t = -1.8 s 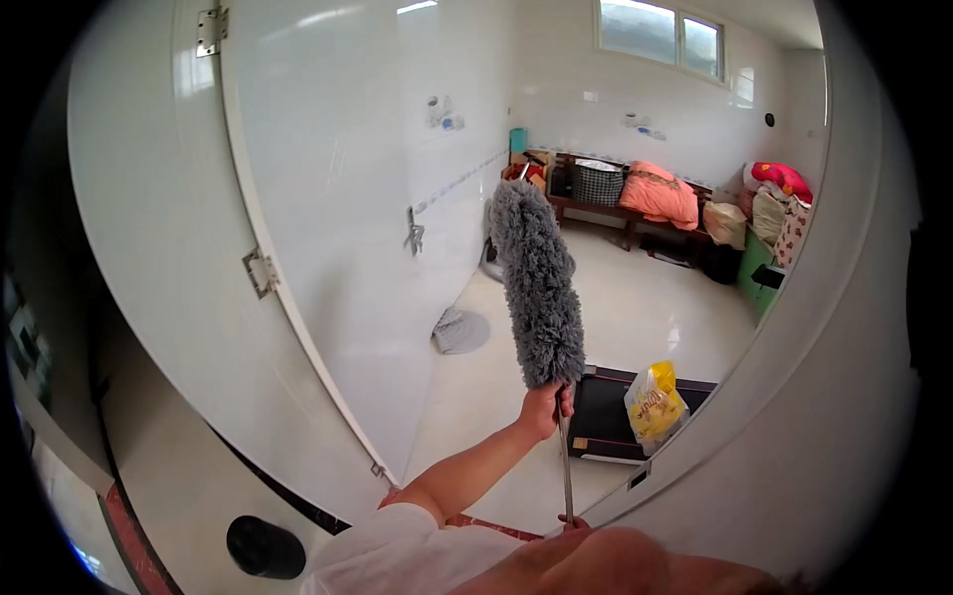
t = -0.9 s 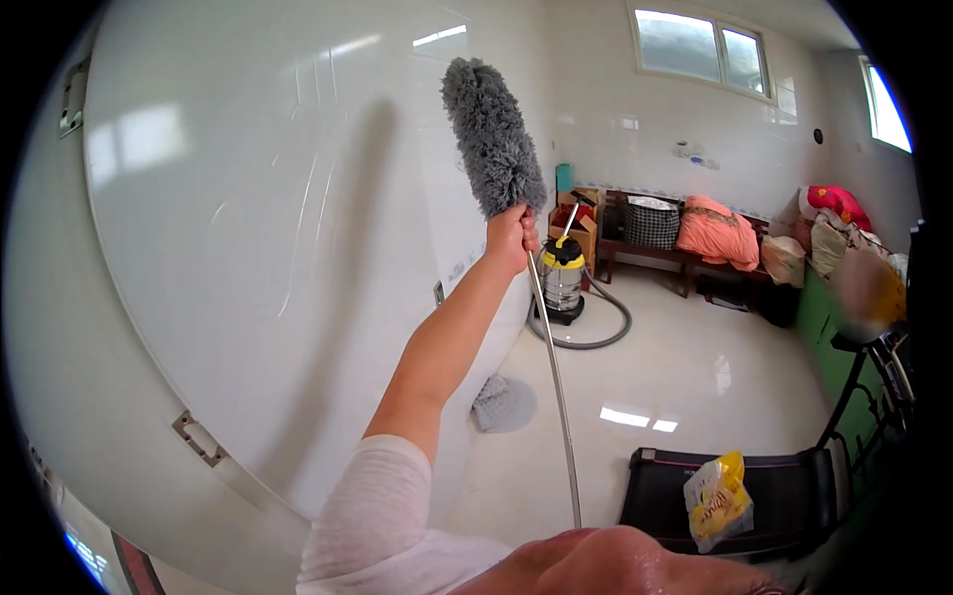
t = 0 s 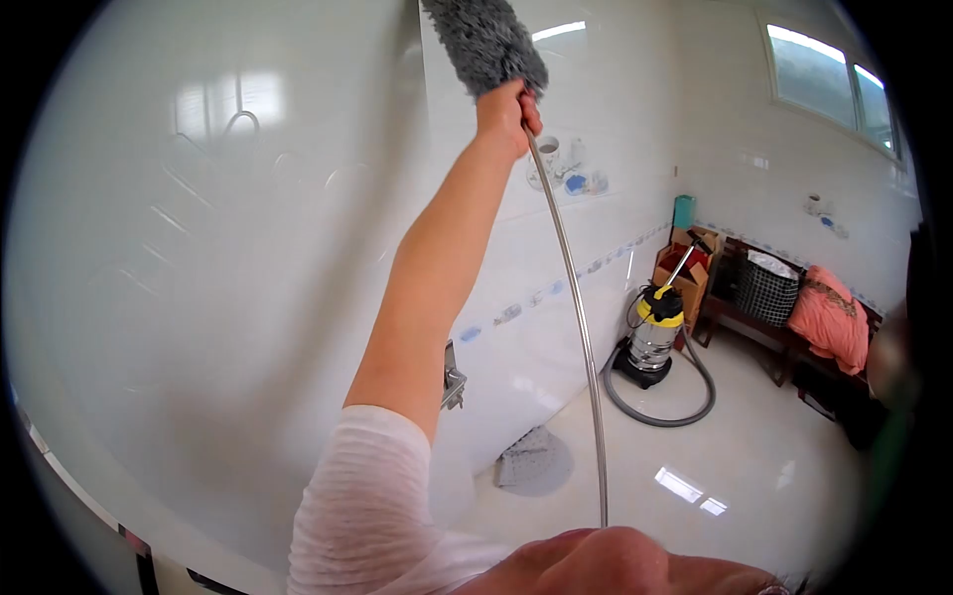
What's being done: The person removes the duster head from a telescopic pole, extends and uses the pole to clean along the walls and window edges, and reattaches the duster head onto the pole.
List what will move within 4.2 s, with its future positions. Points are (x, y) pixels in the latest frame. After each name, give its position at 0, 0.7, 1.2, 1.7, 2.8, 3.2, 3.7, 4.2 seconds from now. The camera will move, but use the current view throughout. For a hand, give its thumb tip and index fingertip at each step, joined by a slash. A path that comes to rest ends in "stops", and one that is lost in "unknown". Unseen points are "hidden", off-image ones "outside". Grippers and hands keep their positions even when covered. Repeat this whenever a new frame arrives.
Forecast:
telescopic duster with gray fluffy head: (563, 238) (496, 119) (254, 202) (44, 411) (50, 154) hidden hidden hidden
left hand: (519, 75)/(527, 91) (532, 265)/(520, 241) (477, 470)/(462, 458) outside (137, 433)/(133, 435) outside unknown
right hand: (581, 541)/(579, 544) (528, 397)/(526, 403) (452, 438)/(454, 458) outside (77, 311)/(69, 268) unknown

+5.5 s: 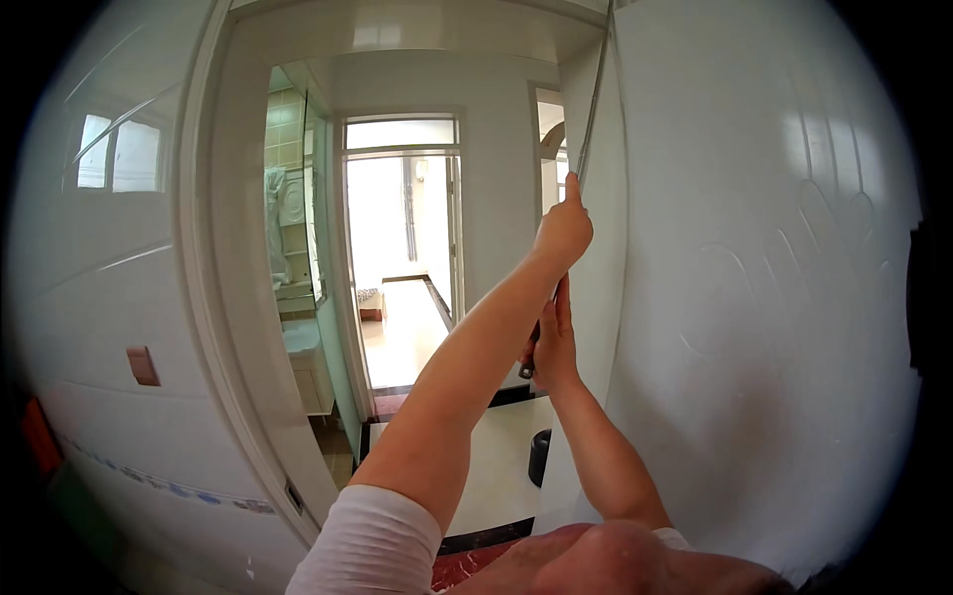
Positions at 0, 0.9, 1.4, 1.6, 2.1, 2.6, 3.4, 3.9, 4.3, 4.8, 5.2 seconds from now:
telescopic duster with gray fluffy head: (587, 141) (281, 235) (302, 263) (370, 271) (559, 293) (587, 315) (381, 459) (263, 418) (197, 249) (145, 243) (92, 227)
left hand: (581, 210)/(564, 174) (321, 324)/(295, 295) (374, 400)/(336, 370) (444, 428)/(404, 400) (564, 447)/(537, 413) (570, 469)/(550, 430) (366, 559)/(360, 531) (259, 517)/(266, 507) (252, 473)/(262, 471) (176, 404)/(198, 403) (111, 354)/(126, 362)
right hand: (545, 304)/(559, 274) (357, 429)/(359, 388) (411, 489)/(411, 451) (464, 508)/(466, 476) (536, 525)/(536, 505) (519, 544)/(514, 544) (394, 587)/(399, 576) (295, 564)/(296, 534) (207, 424)/(203, 375) (143, 271)/(154, 231) (94, 234)/(107, 201)

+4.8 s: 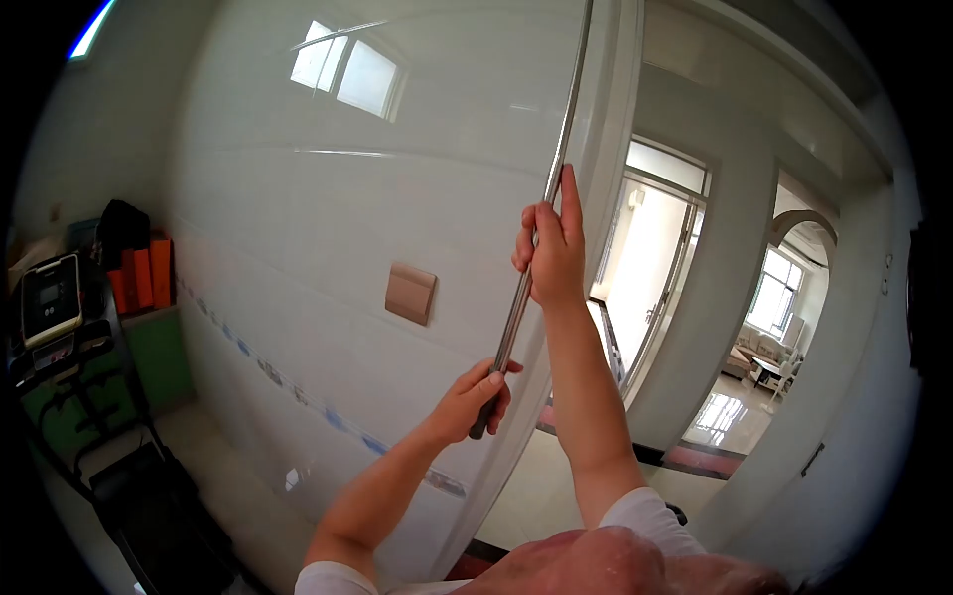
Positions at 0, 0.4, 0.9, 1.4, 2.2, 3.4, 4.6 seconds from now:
telescopic duster with gray fluffy head: (555, 178) (428, 109) (329, 107) (326, 116) (384, 79) (260, 125) (415, 166)
left hand: (499, 370)/(517, 376) (387, 265)/(404, 283) (316, 206)/(333, 220) (321, 180)/(335, 193) (336, 133)/(345, 154) (247, 172)/(258, 185) (325, 370)/(332, 379)
right hand: (544, 208)/(564, 171) (423, 118)/(449, 94) (331, 100)/(351, 75) (327, 86)/(345, 63) (419, 24)/(440, 8) (264, 90)/(281, 66) (402, 160)/(438, 137)

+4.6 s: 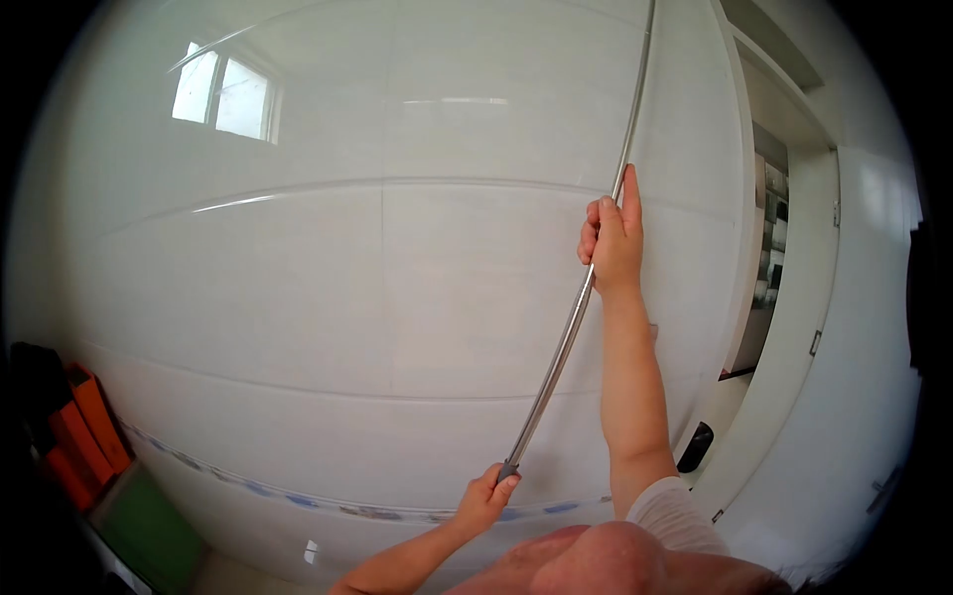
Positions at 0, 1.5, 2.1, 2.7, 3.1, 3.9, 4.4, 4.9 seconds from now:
telescopic duster with gray fluffy head: (612, 208) (585, 252) (517, 347) (221, 295) (156, 311) (135, 213) (99, 207) (74, 235)
left hand: (513, 477)/(516, 479) (508, 567)/(504, 564) (464, 555)/(458, 553) (344, 546)/(348, 549) (295, 512)/(307, 513) (141, 284)/(152, 300) (101, 253)/(111, 268) (84, 286)/(94, 298)
right hand: (607, 203)/(626, 172) (555, 415)/(574, 368) (487, 388)/(515, 337) (217, 376)/(221, 328) (164, 356)/(166, 326) (131, 172)/(150, 140) (97, 167)/(108, 141) (72, 223)/(77, 202)

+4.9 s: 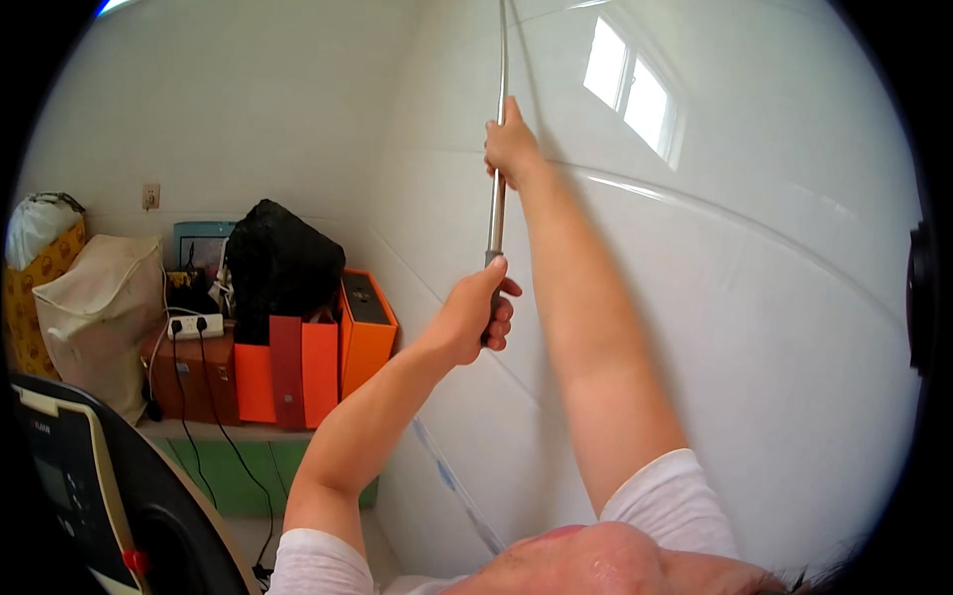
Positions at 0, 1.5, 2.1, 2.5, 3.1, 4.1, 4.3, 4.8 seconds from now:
telescopic duster with gray fluffy head: (500, 149) (397, 91) (325, 93) (280, 97) (344, 108) (236, 137) (240, 141) (303, 163)
left hand: (500, 258)/(512, 292) (296, 261)/(294, 256) (276, 269)/(278, 268) (257, 193)/(260, 198) (322, 184)/(328, 196) (241, 229)/(251, 242) (242, 235)/(252, 250) (278, 273)/(282, 289)
right hand: (493, 128)/(509, 101) (387, 111)/(402, 95) (319, 111)/(331, 93) (275, 114)/(286, 98) (339, 118)/(354, 104) (231, 162)/(242, 139) (235, 167)/(248, 145) (287, 200)/(304, 183)

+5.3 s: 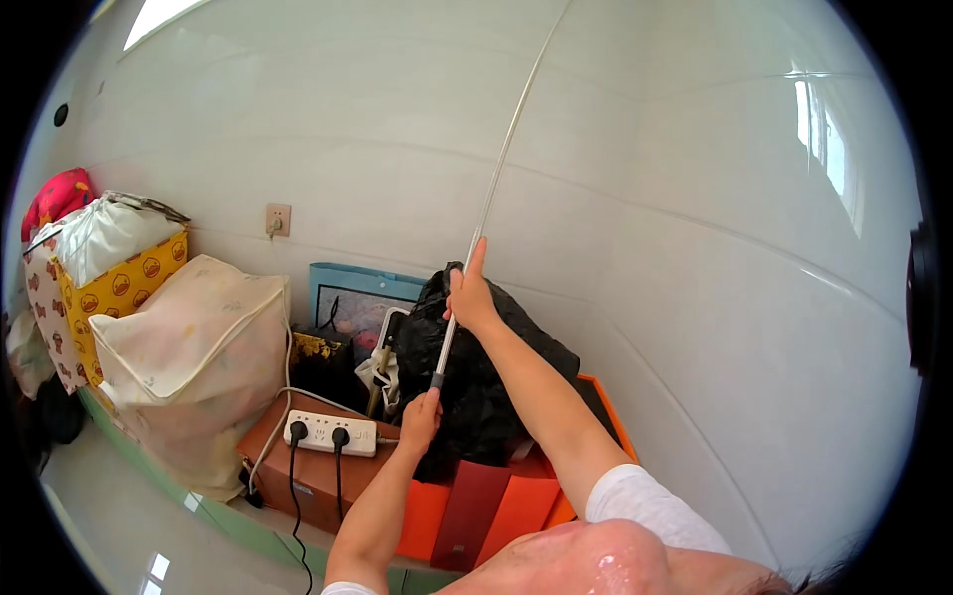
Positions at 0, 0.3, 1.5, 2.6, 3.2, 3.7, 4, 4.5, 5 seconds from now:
telescopic duster with gray fluffy head: (488, 201) (424, 223) (572, 223) (845, 316) hidden hidden hidden (788, 366) (668, 409)
left hand: (431, 389)/(438, 410) (408, 412)/(420, 434) (468, 461)/(465, 476) (681, 543)/(666, 560) outside outside outside outside outside
right hand: (455, 274)/(488, 244) (405, 300)/(433, 262) (510, 351)/(545, 321) (812, 406)/(837, 372) unknown

